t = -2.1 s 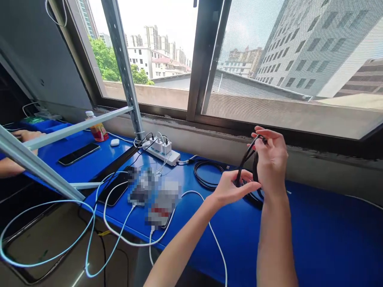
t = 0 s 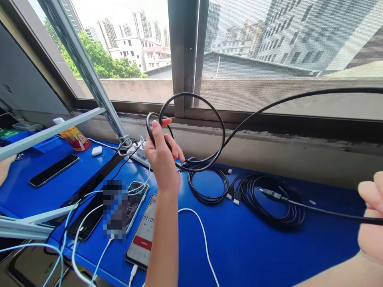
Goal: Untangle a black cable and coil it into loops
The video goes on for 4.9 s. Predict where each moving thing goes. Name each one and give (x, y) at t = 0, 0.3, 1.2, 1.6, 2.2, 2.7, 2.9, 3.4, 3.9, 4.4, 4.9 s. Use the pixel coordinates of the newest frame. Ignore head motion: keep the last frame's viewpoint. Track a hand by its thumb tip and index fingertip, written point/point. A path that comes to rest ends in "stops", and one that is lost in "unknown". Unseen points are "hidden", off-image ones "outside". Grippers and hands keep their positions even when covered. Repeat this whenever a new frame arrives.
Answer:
black HDMI cable: (223, 142) (240, 146) (218, 130) (197, 163) (204, 158) (197, 155) (194, 172) (206, 165) (218, 155) (254, 156) (261, 145)
left hand: (154, 115)/(174, 124) (167, 116)/(187, 131) (177, 111)/(194, 141) (157, 112)/(180, 139) (145, 123)/(176, 142) (139, 124)/(175, 143) (138, 124)/(173, 143) (102, 126)/(161, 140) (191, 115)/(214, 142) (239, 136)/(230, 169) (236, 140)/(226, 128)

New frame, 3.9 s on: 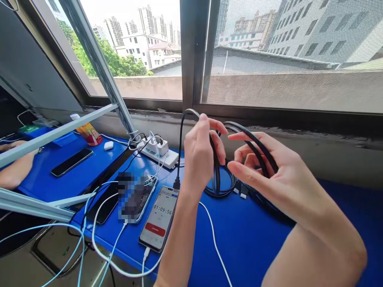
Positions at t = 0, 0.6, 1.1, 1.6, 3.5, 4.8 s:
black HDMI cable: (227, 147) (264, 150) (273, 140) (280, 135) (276, 115) (288, 151)
left hand: (204, 107)/(226, 133) (251, 125)/(241, 158) (246, 132)/(236, 121) (226, 117)/(218, 152) (212, 114)/(220, 131) (293, 128)/(251, 144)
right hand: (222, 159)/(226, 144) (270, 142)/(256, 127) (278, 144)/(286, 122) (280, 149)/(299, 116) (311, 118)/(363, 60) (340, 117)/(350, 98)

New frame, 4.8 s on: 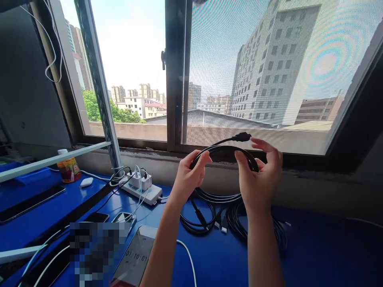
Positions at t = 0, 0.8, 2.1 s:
black HDMI cable: (224, 167) (230, 165) (214, 175)
left hand: (213, 150)/(207, 165) (227, 154)/(214, 171) (200, 147)/(191, 167)
right hand: (237, 148)/(245, 141) (242, 146)/(252, 138) (218, 153)/(231, 178)

